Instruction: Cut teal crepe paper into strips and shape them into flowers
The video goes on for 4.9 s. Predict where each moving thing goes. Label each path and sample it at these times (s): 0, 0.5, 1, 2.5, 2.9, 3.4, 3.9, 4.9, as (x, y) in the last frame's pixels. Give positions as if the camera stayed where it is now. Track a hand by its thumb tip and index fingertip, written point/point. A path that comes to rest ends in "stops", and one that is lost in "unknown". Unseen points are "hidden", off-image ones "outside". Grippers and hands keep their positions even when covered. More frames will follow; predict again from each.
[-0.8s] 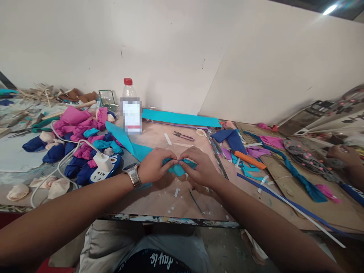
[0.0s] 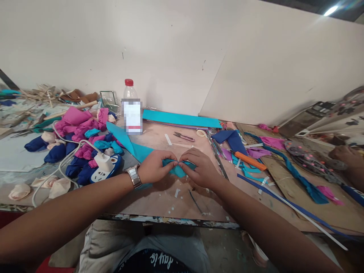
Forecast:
left hand: (178, 163)/(178, 165) (179, 164)/(178, 165) (179, 165)/(177, 165) (176, 163)/(175, 167) (177, 164)/(175, 171) (171, 160)/(175, 164) (173, 160)/(171, 166) (168, 162)/(170, 162)
right hand: (180, 163)/(180, 165) (180, 162)/(180, 165) (181, 160)/(181, 163) (182, 161)/(182, 163) (181, 163)/(180, 164) (180, 162)/(181, 162) (180, 162)/(177, 161) (180, 159)/(176, 156)

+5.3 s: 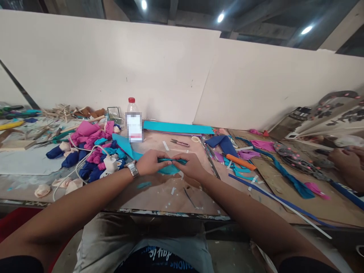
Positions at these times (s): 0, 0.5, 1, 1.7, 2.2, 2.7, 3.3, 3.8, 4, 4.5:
left hand: (171, 162)/(170, 163) (170, 160)/(163, 166) (169, 162)/(168, 165) (170, 161)/(167, 165) (168, 160)/(171, 164) (163, 161)/(167, 164) (170, 169)/(169, 164) (169, 161)/(169, 162) stops

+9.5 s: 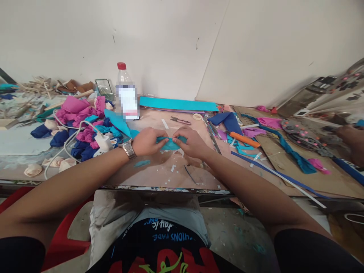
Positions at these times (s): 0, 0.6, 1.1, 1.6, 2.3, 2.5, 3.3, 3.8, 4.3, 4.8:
left hand: (169, 140)/(168, 141) (168, 138)/(167, 140) (167, 137)/(166, 140) (169, 143)/(167, 146) (169, 144)/(164, 148) (168, 143)/(163, 147) (164, 141)/(167, 147) (169, 139)/(162, 146) (171, 140)/(166, 145) (171, 139)/(168, 143)

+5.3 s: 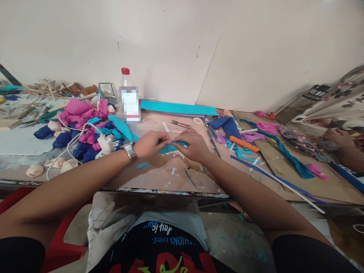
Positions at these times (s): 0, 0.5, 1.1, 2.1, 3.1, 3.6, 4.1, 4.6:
teal crepe paper strip: (167, 149) (168, 149) (169, 148) (169, 149) (169, 149) (168, 144) (169, 142) (164, 141)
left hand: (172, 142)/(169, 146) (171, 142)/(170, 145) (172, 142)/(169, 145) (173, 144)/(171, 146) (170, 146)/(170, 147) (162, 138)/(163, 138) (162, 135)/(161, 136) (155, 133)/(154, 132)
right hand: (173, 144)/(173, 143) (173, 144)/(173, 143) (173, 143)/(173, 144) (174, 143)/(172, 145) (174, 145)/(173, 148) (177, 140)/(177, 143) (180, 138)/(180, 140) (182, 137)/(181, 139)

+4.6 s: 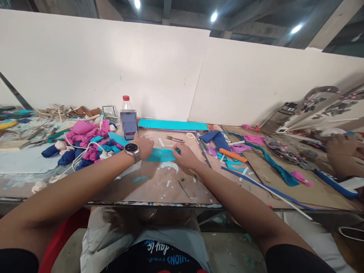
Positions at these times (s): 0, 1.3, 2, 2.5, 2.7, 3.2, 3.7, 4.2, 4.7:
left hand: (151, 148)/(150, 147) (166, 139)/(156, 145) (152, 147)/(154, 147) (148, 144)/(151, 144) (156, 148)/(159, 146) (164, 152)/(164, 150) (167, 156)/(165, 159) (165, 156)/(164, 158) (162, 151)/(160, 154)
right hand: (175, 151)/(174, 153) (173, 153)/(172, 155) (174, 148)/(174, 150) (176, 147)/(175, 147) (174, 148)/(174, 149) (171, 151)/(171, 152) (168, 155)/(168, 156) (168, 154)/(169, 156) (171, 151)/(171, 153)

